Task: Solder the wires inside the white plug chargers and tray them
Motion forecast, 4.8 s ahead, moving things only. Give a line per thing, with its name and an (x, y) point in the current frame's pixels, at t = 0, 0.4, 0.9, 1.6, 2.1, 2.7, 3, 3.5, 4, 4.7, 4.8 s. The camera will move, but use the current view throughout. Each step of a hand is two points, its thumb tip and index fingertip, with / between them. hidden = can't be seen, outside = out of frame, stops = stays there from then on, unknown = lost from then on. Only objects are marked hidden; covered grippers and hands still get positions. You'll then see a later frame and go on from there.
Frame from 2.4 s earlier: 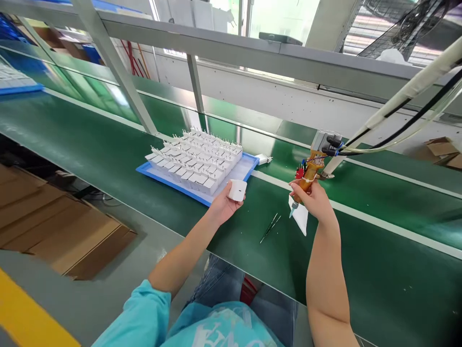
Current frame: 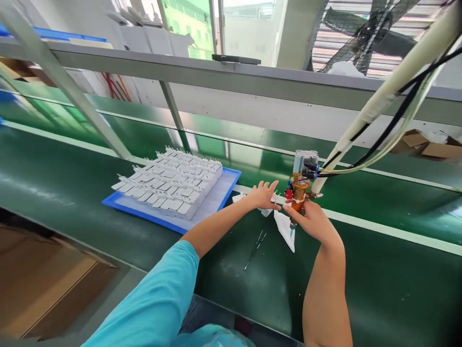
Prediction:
orange pneumatic dispenser gun: (300, 190) (298, 187) (299, 183) (299, 186) (298, 184) (290, 182) (292, 181) (282, 177) (271, 169) (271, 173) (271, 173)
white plug charger: (266, 211) (266, 211) (266, 211) (264, 205) (260, 213) (253, 232) (252, 232) (254, 232) (249, 221) (245, 224) (245, 224)
right hand: (284, 205)/(293, 215) (281, 205)/(286, 212) (279, 201)/(281, 204) (280, 204)/(283, 210) (281, 204)/(284, 209) (271, 203)/(272, 208) (271, 200)/(271, 204) (257, 197)/(263, 195) (241, 184)/(256, 181) (238, 191)/(254, 189) (238, 191)/(254, 190)

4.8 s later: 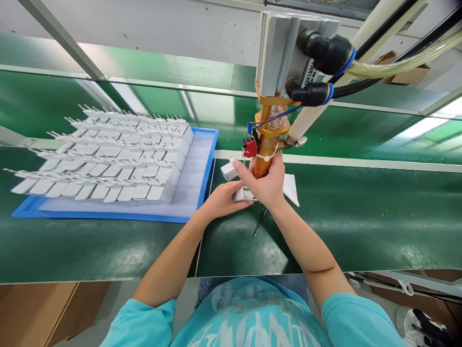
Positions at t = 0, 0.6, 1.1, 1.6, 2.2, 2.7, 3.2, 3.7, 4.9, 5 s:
orange pneumatic dispenser gun: (272, 125) (271, 128) (272, 127) (272, 128) (273, 128) (269, 133) (271, 132) (276, 126) (289, 118) (288, 117)
white plug charger: (245, 194) (245, 194) (245, 195) (246, 195) (250, 199) (252, 206) (252, 204) (247, 191) stops
left hand: (251, 202)/(252, 188) (252, 202)/(251, 191) (252, 203)/(252, 190) (253, 203)/(252, 191) (257, 204)/(258, 187) (267, 206)/(264, 185) (265, 207)/(261, 189) (254, 196)/(248, 186) (252, 203)/(249, 193) (255, 200)/(251, 188)
right hand: (231, 161)/(251, 155) (240, 164)/(251, 155) (239, 164)/(258, 162) (243, 164)/(258, 164) (233, 166)/(257, 165) (232, 170)/(250, 171) (237, 168)/(250, 166) (248, 164)/(256, 158) (260, 145)/(266, 143) (259, 145)/(265, 143)

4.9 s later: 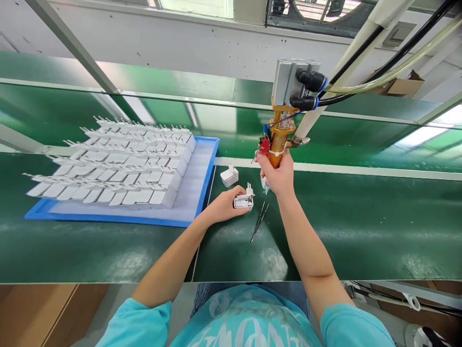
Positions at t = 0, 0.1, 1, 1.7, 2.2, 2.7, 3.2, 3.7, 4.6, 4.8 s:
orange pneumatic dispenser gun: (282, 128) (282, 128) (277, 128) (278, 128) (259, 133) (252, 129) (277, 130) (277, 127) (278, 132) (277, 133)
white plug charger: (230, 176) (230, 176) (230, 176) (230, 176) (230, 176) (227, 178) (212, 195) (196, 140) (194, 137) (194, 137)
white plug charger: (243, 200) (244, 200) (248, 200) (249, 200) (256, 202) (268, 206) (229, 206) (205, 143) (204, 137) (204, 138)
right hand: (256, 153)/(262, 151) (255, 153)/(261, 151) (254, 153)/(260, 153) (256, 154)/(260, 152) (253, 154)/(255, 156) (242, 156)/(247, 150) (256, 152)/(261, 149) stops

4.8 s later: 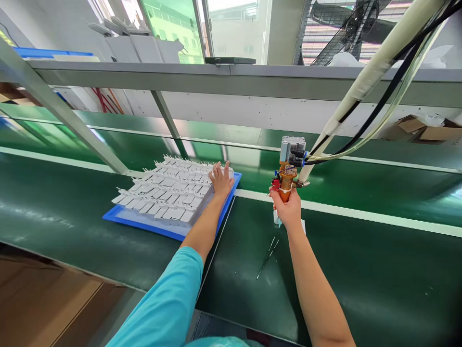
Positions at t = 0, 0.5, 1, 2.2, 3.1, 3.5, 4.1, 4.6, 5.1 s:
orange pneumatic dispenser gun: (287, 174) (292, 172) (302, 172) (283, 173) (276, 178) (276, 177) (274, 177) (267, 181) (270, 181)
white plug charger: (276, 217) (276, 217) (280, 209) (258, 227) (256, 232) (256, 232) (258, 233) (260, 242) (259, 240)
left hand: (232, 176)/(226, 163) (231, 181)/(229, 183) (282, 222)/(280, 192) (258, 225)/(257, 219) (261, 240)/(261, 227) (261, 241)/(262, 228) (263, 242)/(261, 230) (270, 249)/(270, 230) (271, 248)/(268, 236)
right hand: (270, 189)/(274, 187) (274, 189)/(278, 189) (286, 188)/(289, 188) (266, 189)/(271, 189) (253, 198)/(260, 194) (256, 200)/(259, 191) (247, 200)/(260, 198) (241, 206)/(252, 202) (245, 205)/(251, 198)

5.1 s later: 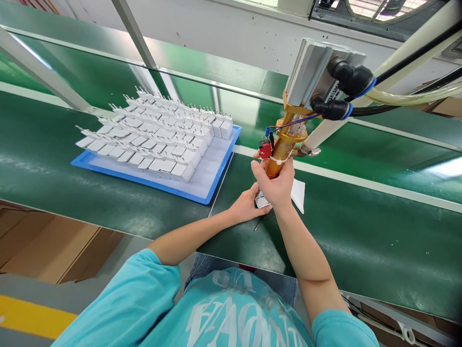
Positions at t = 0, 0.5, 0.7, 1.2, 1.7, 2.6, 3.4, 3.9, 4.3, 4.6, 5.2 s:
orange pneumatic dispenser gun: (292, 132) (297, 128) (306, 126) (353, 147) (359, 175) stops
white plug charger: (262, 200) (260, 190) (258, 187) (262, 194) (257, 192) (256, 185) (264, 197) (265, 195) (265, 196) (267, 201) (265, 200)
black metal tweezers: (259, 223) (259, 223) (259, 223) (259, 223) (262, 218) (275, 219) (283, 224) (286, 218) (288, 238) (269, 217) (268, 219)
left hand: (271, 207)/(268, 196) (264, 198)/(259, 188) (262, 195)/(257, 185) (266, 199)/(262, 190) (262, 194)/(257, 188) (262, 193)/(256, 184) (267, 207)/(262, 196) (266, 205)/(263, 193) (265, 202)/(266, 189) (267, 208)/(270, 195) (266, 208)/(270, 195)
right hand: (252, 162)/(260, 155) (263, 159)/(271, 154) (275, 156)/(283, 151) (315, 179)/(356, 160) (271, 213)/(262, 207) (274, 225)/(271, 221) (274, 219)/(272, 215) (278, 218)/(277, 214) (282, 228)/(274, 220) (269, 214)/(265, 198) (267, 214)/(263, 199)

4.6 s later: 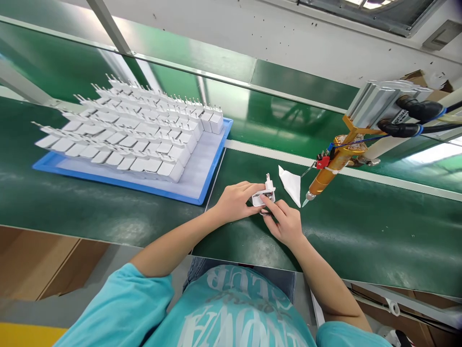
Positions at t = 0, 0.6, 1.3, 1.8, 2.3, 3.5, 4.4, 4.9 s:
white plug charger: (263, 197) (262, 196) (263, 197) (263, 199) (258, 196) (258, 193) (253, 192) (260, 192)
black metal tweezers: (267, 214) (266, 216) (265, 221) (264, 224) (276, 219) (279, 216) (252, 208) (258, 209)
left hand: (264, 204)/(266, 190) (262, 204)/(266, 191) (263, 206)/(267, 193) (261, 208)/(267, 195) (264, 203)/(265, 193) (264, 202)/(263, 188) (258, 191)/(257, 185) (261, 200)/(262, 186)
right hand: (266, 211)/(261, 194) (263, 211)/(259, 195) (265, 214)/(259, 197) (263, 216)/(260, 199) (270, 210)/(273, 192) (272, 208)/(271, 198) (255, 209)/(254, 205) (269, 205)/(263, 202)

